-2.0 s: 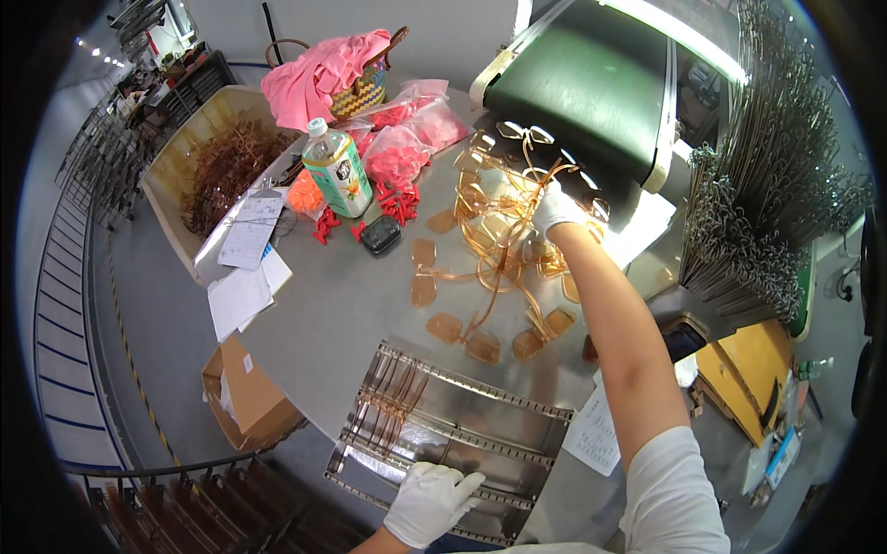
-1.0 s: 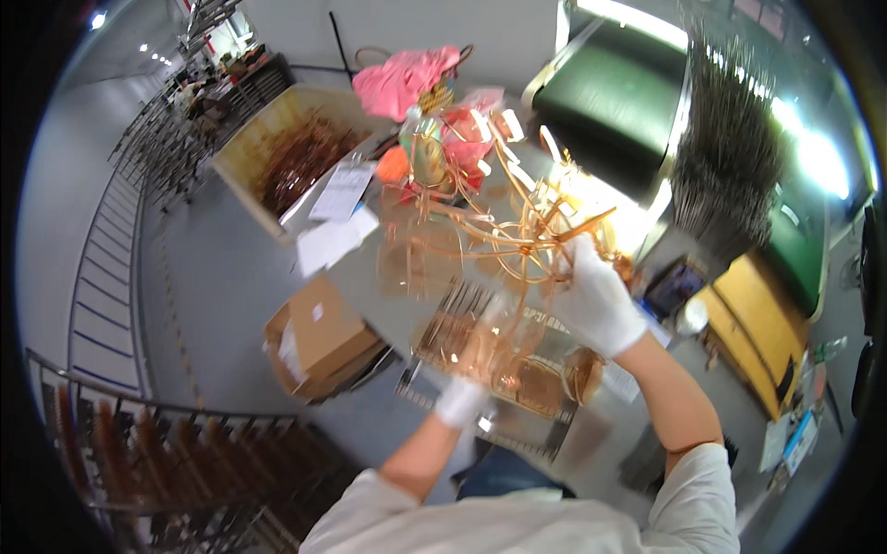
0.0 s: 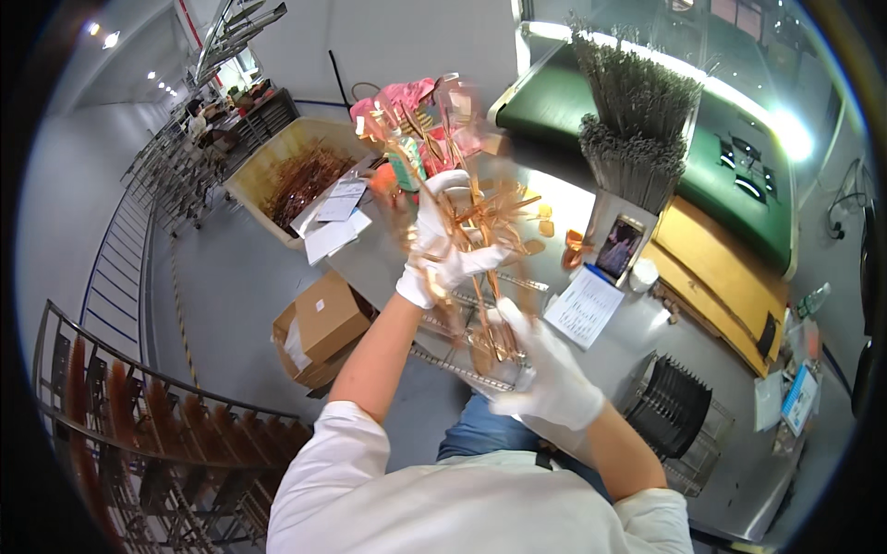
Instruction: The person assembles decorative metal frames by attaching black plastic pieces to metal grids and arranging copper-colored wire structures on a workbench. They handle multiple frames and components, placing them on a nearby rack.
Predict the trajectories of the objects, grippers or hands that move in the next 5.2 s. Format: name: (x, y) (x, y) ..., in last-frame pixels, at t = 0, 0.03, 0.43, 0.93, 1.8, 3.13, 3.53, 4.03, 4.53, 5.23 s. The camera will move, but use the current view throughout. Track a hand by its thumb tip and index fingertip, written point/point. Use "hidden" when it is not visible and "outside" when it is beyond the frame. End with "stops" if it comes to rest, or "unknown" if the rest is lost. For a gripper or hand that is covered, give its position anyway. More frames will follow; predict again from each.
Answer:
amber plastic lens sprue: (468, 219) (481, 219) (471, 227) (508, 253) (444, 291) (145, 331) hidden hidden hidden hidden
stack of amber lenses: hidden hidden (623, 364) (585, 329) (572, 394) (596, 358) (585, 357) (487, 343) (451, 340) (453, 280)
left hand: (510, 251)/(462, 172) (517, 252)/(475, 175) (454, 252)/(471, 196) (479, 277)/(509, 266) (426, 302)/(453, 290) (123, 337)/(116, 289) (325, 178)/(325, 167) (496, 348)/(509, 342) (458, 356)/(474, 347) (438, 356)/(443, 335)
right hand: (498, 377)/(506, 304) (493, 373)/(497, 303) (583, 345)/(571, 332) (630, 317)/(541, 295) (576, 371)/(540, 362) (571, 362)/(573, 354) (554, 354)/(551, 335) (491, 399)/(513, 322) (450, 385)/(438, 335) (436, 302)/(446, 278)

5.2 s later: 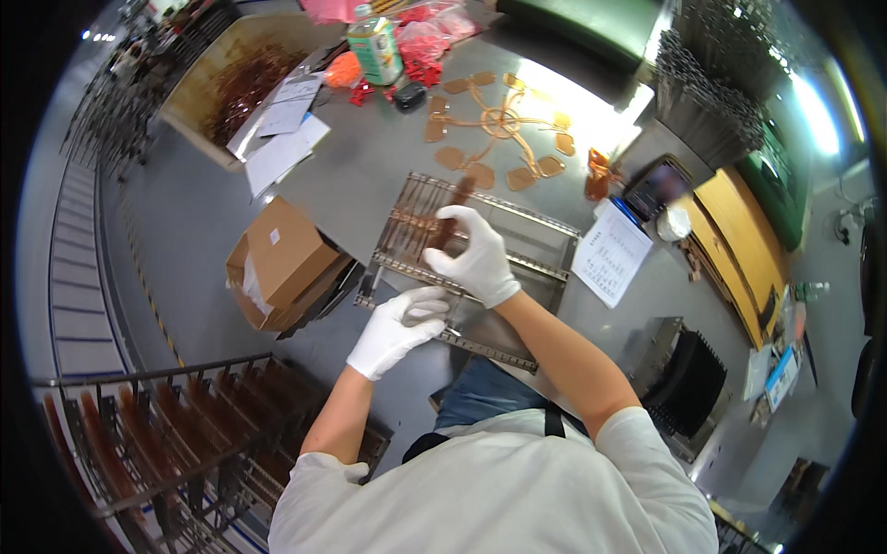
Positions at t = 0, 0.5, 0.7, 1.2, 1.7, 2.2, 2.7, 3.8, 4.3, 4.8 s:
stack of amber lenses: (450, 217) (455, 230) (457, 228) (451, 229) (453, 237) (463, 241) stops
left hand: (438, 325)/(439, 291) (429, 328)/(430, 295) (424, 326)/(423, 290) (416, 323)/(415, 287) (409, 291)/(408, 256) (464, 240)/(484, 201) (468, 253)/(493, 216) (467, 264)/(494, 215) (465, 232)/(477, 181) (448, 182)/(456, 152)
right hand: (430, 251)/(443, 216) (433, 265)/(444, 221) (439, 268)/(450, 223) (437, 267)/(453, 223) (462, 282)/(476, 220) (496, 281)/(517, 225) (502, 274)/(515, 244) (507, 271)/(514, 246) (509, 272)/(514, 247) (521, 252)/(527, 233)

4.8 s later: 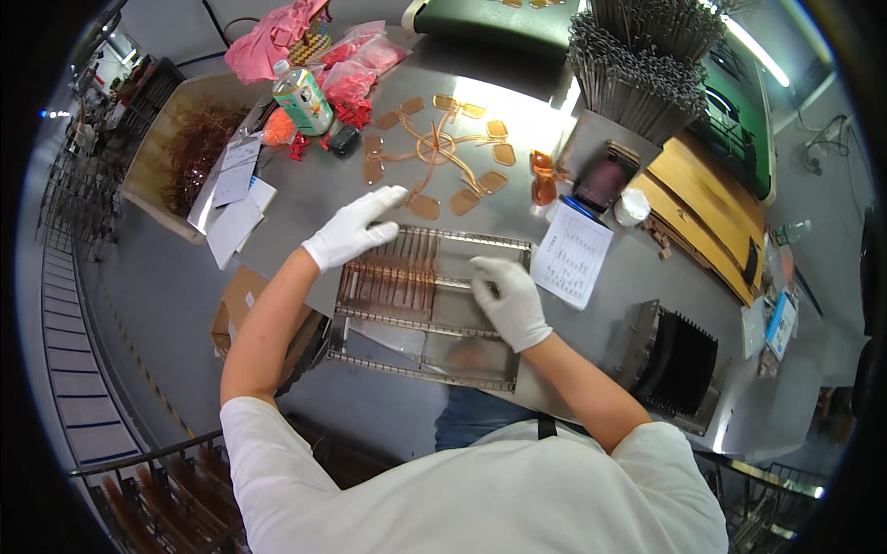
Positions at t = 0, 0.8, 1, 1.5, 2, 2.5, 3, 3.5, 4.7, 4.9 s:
amber plastic lens sprue: (435, 148) (453, 144) (446, 124) (482, 24) (502, 7) (499, 5) (502, 15) (487, 34) (437, 41) (419, 64)
amber plastic lens sprue: hidden outside outside outside outside outside (508, 13) (499, 33) (446, 45) (432, 71)
left hand: (389, 224)/(393, 190) (336, 247)/(336, 243) (339, 246)/(340, 243) (343, 257)/(342, 254) (342, 261)/(342, 257) (341, 263)/(341, 259) (341, 263)/(342, 258) (345, 259)/(345, 255) (349, 252)/(348, 250) (318, 221)/(324, 210)
right hand: (476, 276)/(477, 257) (436, 153)/(449, 149) (442, 127)/(453, 127) (481, 31)/(486, 29) (503, 10)/(509, 12) (501, 5)/(505, 6) (504, 18)/(508, 20) (487, 47)/(496, 43) (440, 65)/(452, 56) (425, 109)/(436, 89)

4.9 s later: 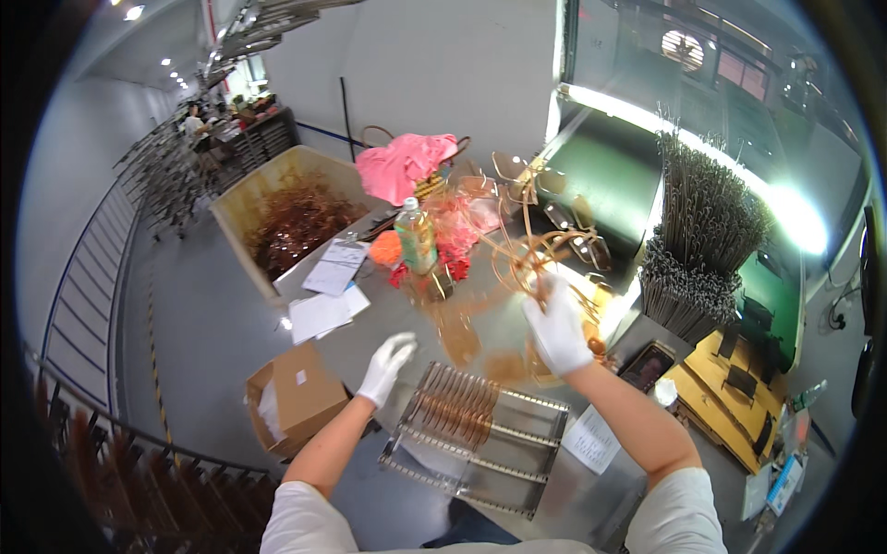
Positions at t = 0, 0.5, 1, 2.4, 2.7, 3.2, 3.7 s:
amber plastic lens sprue: (532, 263) (548, 438) (515, 382) (523, 423) (536, 474) (413, 437) hidden
amber plastic lens sprue: (532, 255) (539, 407) (499, 348) (510, 394) (523, 445) (407, 417) hidden
stack of amber lenses: hidden hidden hidden (739, 474) (644, 472) (748, 453) (601, 486)
left hand: (407, 350)/(413, 342) (548, 487)/(564, 365) (548, 372)/(549, 339) (509, 438)/(538, 429) (517, 477)/(544, 487) (393, 386)/(409, 391) (534, 516)/(552, 455)
right hand: (526, 299)/(537, 282) (554, 485)/(570, 445) (564, 479)/(555, 460) (677, 490)/(672, 467) (692, 445)/(600, 452) (708, 459)/(714, 434) (573, 496)/(591, 446)

